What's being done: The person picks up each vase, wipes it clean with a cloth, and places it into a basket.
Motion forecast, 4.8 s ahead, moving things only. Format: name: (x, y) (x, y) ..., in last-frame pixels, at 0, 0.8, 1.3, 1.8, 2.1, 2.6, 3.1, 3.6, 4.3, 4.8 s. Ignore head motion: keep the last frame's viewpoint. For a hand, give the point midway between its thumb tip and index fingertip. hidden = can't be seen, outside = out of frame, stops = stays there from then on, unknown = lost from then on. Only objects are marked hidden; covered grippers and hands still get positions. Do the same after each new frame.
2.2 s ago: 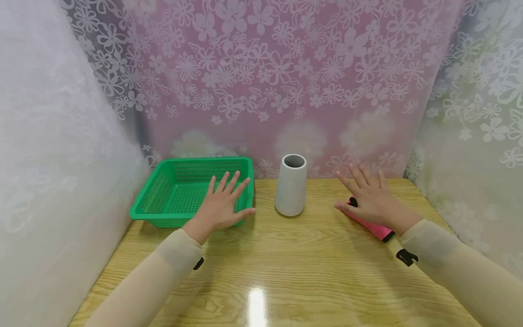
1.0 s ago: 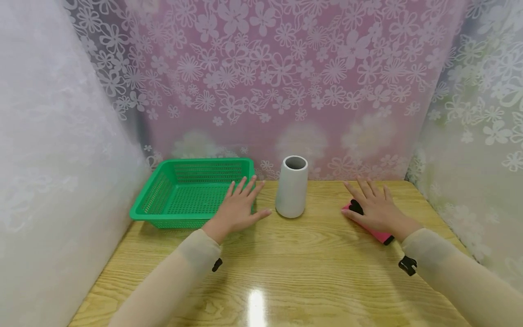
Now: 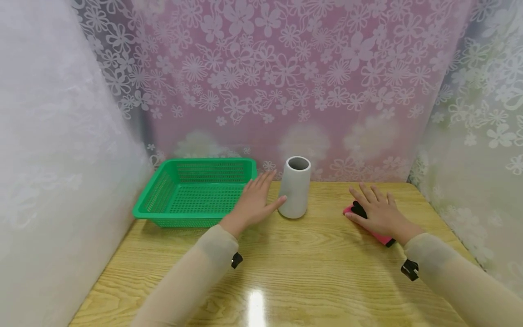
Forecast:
left hand: (286, 183) (294, 167) (296, 162) (298, 159) (300, 158) (302, 160) (303, 160) (303, 161) (304, 163) (303, 167)
right hand: (353, 201) (352, 202) (355, 202) (357, 204) (359, 206) (359, 210) (359, 212) (359, 213) stops

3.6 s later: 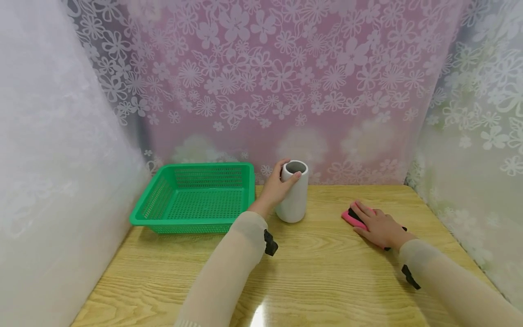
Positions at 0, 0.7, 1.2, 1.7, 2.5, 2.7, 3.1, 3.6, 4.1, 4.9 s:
white ceramic vase: (293, 193) (294, 194) (293, 198) (292, 203) (295, 197) (295, 198) (295, 200) stops
pink and black cloth: (366, 226) (366, 225) (366, 229) (366, 231) (363, 218) (363, 218) (361, 215) (357, 206) (350, 195) (334, 183)
left hand: (300, 165) (301, 167) (300, 170) (301, 175) (302, 171) (303, 172) (302, 174) stops
right hand: (357, 216) (357, 216) (357, 219) (357, 222) (354, 209) (353, 210) (351, 206) (346, 194) (342, 182) (332, 172)

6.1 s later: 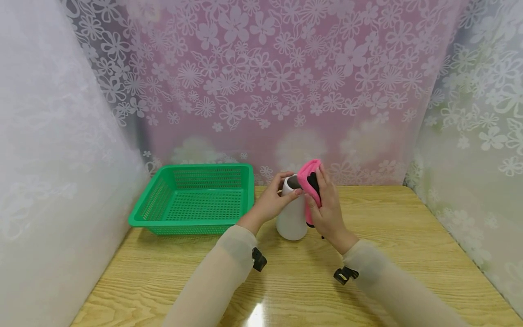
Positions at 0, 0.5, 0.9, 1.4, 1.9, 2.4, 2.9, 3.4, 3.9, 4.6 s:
pink and black cloth: (312, 191) (310, 192) (311, 194) (313, 196) (314, 197) (314, 198) (315, 201) (313, 211) (313, 217) (313, 224)
right hand: (317, 183) (317, 183) (319, 181) (322, 180) (324, 180) (326, 180) (327, 181) (324, 190) (323, 194) (322, 199)

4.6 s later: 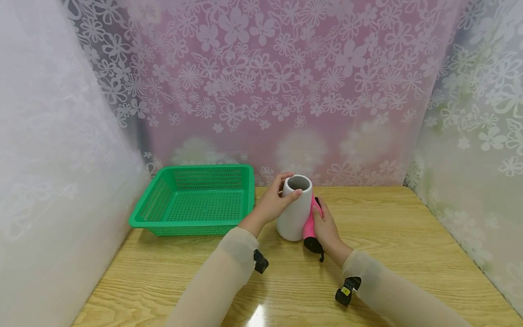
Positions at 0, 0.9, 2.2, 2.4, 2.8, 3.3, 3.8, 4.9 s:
pink and black cloth: (313, 224) (315, 232) (322, 235) (325, 234) (329, 224) (333, 211) (332, 197) (318, 187)
right hand: (323, 199) (320, 207) (319, 211) (323, 209) (329, 200) (335, 185) (338, 170) (323, 173)

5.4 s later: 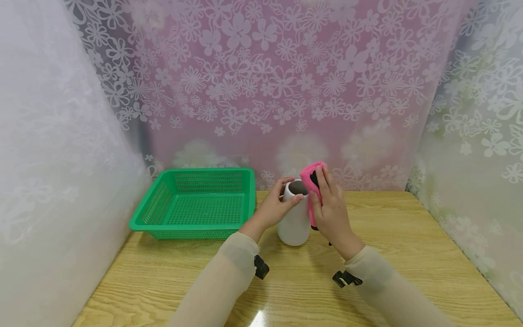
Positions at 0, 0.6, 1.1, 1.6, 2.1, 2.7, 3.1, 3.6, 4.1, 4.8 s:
pink and black cloth: (315, 194) (313, 195) (313, 199) (314, 201) (313, 208) (313, 221) (313, 229) (314, 235) (316, 236) (320, 238)
right hand: (319, 180) (318, 181) (322, 180) (324, 180) (324, 186) (322, 194) (321, 202) (320, 206) unknown

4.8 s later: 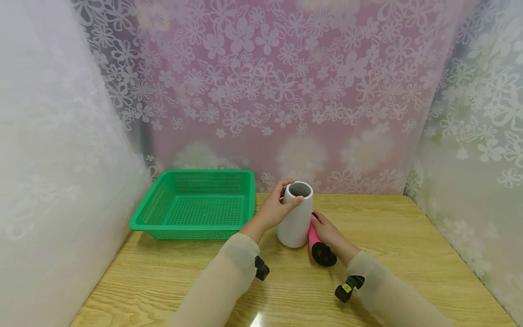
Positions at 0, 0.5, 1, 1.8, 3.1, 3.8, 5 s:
pink and black cloth: (319, 240) (328, 238) (333, 224) (329, 207) (317, 198) (310, 198) (313, 210)
right hand: (318, 212) (325, 212) (332, 196) (333, 179) (324, 185) (318, 185) (325, 187)

